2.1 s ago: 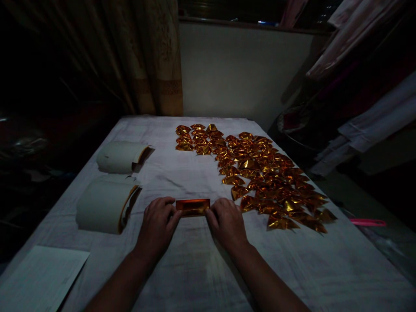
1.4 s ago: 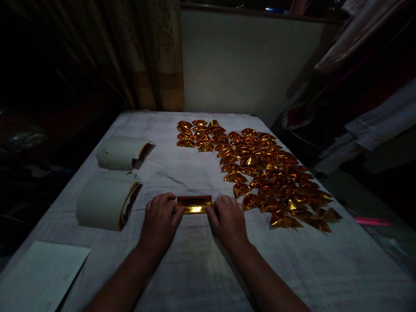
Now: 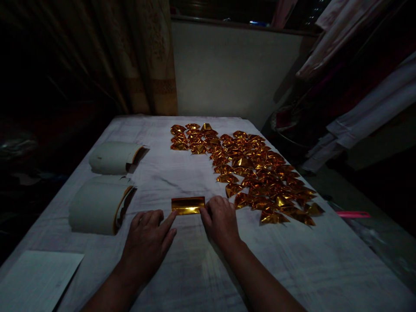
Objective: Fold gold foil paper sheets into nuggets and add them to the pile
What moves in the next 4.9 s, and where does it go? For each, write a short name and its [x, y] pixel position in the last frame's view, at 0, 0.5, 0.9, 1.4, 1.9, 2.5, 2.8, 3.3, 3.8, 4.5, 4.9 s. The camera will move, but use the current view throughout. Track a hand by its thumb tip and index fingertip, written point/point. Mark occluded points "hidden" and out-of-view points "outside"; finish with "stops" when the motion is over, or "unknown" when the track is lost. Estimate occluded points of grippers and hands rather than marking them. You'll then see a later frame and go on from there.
gold foil paper sheet: [188, 206] [187, 205] [188, 205] [188, 206] [188, 207] [188, 205] [186, 206] [190, 207] [180, 239] [196, 212] [191, 216]
left hand: [172, 227]/[176, 214] [170, 227]/[179, 213] [170, 226]/[178, 213] [194, 229]/[197, 214] [175, 224]/[180, 216] [173, 212]/[171, 200] [173, 211]/[169, 196] [172, 209]/[171, 212] [179, 214]/[179, 204] [196, 234]/[195, 212] [187, 238]/[190, 239]
right hand: [204, 207]/[207, 211] [176, 232]/[176, 210] [196, 229]/[200, 207] [199, 228]/[201, 207] [201, 223]/[201, 206] [205, 211]/[203, 197] [206, 212]/[201, 206] [204, 213]/[203, 203] [207, 217]/[201, 199] [204, 214]/[199, 208] [197, 228]/[195, 227]

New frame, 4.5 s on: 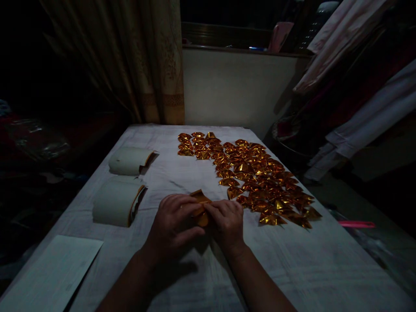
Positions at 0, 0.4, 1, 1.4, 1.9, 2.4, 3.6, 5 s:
gold foil paper sheet: [200, 208] [195, 213] [195, 215] [195, 215] [196, 214] [196, 213] [195, 216] [197, 224]
left hand: [200, 224]/[200, 206] [192, 231]/[194, 233] [187, 230]/[187, 232] [186, 227]/[187, 215] [197, 237]/[202, 228] [198, 245]/[202, 226] [181, 240]/[183, 237] [186, 218]/[182, 200]
right hand: [207, 212]/[203, 206] [200, 225]/[198, 224] [208, 227]/[205, 227] [207, 219]/[213, 223] [207, 218]/[213, 222] [211, 219]/[206, 213] [209, 236]/[205, 222] [214, 215]/[212, 208]

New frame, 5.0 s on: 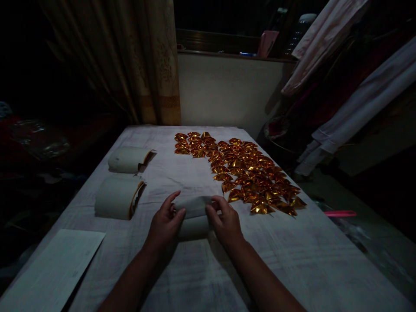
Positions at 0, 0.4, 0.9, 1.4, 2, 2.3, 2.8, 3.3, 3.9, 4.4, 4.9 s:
left hand: [183, 209]/[179, 194] [189, 224]/[193, 215] [194, 233]/[195, 214] [191, 233]/[194, 217] [184, 224]/[188, 222] [182, 220]/[189, 207] [198, 240]/[202, 218] [198, 240]/[201, 217] [199, 239]/[200, 218] [196, 238]/[197, 216] [195, 238]/[195, 215]
right hand: [209, 206]/[207, 200] [204, 203]/[204, 193] [218, 227]/[204, 211] [202, 228]/[197, 218] [204, 222]/[199, 220] [202, 213]/[201, 214] [202, 211]/[202, 214] [203, 208]/[203, 212] [210, 207]/[205, 204] [200, 225]/[197, 210] [195, 234]/[192, 213]

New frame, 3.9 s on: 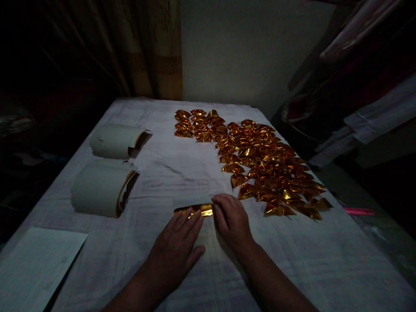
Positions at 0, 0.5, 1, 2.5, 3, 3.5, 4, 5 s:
gold foil paper sheet: [194, 208] [192, 209] [191, 206] [193, 214] [192, 212] [193, 212] [195, 211] [185, 217]
left hand: [202, 244]/[204, 218] [198, 243]/[200, 216] [198, 243]/[198, 216] [179, 245]/[180, 220] [177, 245]/[180, 222] [164, 242]/[166, 221] [187, 236]/[190, 213] [176, 237]/[181, 217]
right hand: [217, 206]/[210, 202] [204, 226]/[200, 208] [197, 237]/[194, 212] [181, 240]/[179, 214] [205, 233]/[205, 208] unknown

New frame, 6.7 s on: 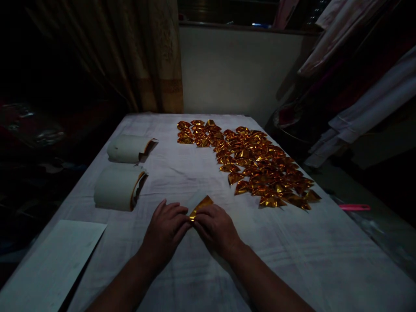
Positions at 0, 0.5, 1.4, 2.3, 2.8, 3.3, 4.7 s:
gold foil paper sheet: [199, 208] [197, 205] [197, 204] [196, 206] [196, 206] [197, 206] [200, 199]
left hand: [187, 223]/[190, 221] [185, 221]/[185, 225] [186, 218]/[183, 223] [186, 219]/[184, 221] [185, 219]/[185, 218] [189, 218]/[187, 216] [195, 201]/[196, 198]
right hand: [194, 222]/[192, 222] [197, 217]/[198, 223] [198, 219]/[198, 221] [201, 219]/[201, 219] [200, 218]/[201, 219] [199, 218]/[200, 218] [208, 206]/[202, 198]

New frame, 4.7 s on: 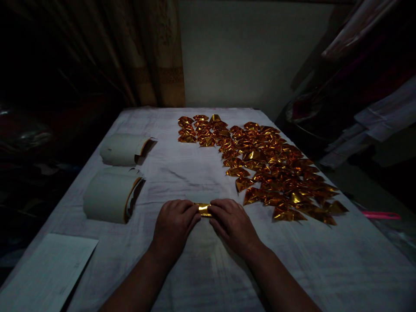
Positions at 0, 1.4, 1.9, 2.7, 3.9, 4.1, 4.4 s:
left hand: [199, 214]/[200, 209] [200, 229]/[210, 216] [200, 228]/[209, 214] [197, 228]/[207, 216] [194, 230]/[202, 219] stops
right hand: [213, 218]/[206, 208] [213, 213]/[213, 217] [214, 212]/[214, 217] [216, 213]/[211, 214] [211, 234]/[209, 214] [210, 235]/[209, 214] [207, 233]/[204, 214]

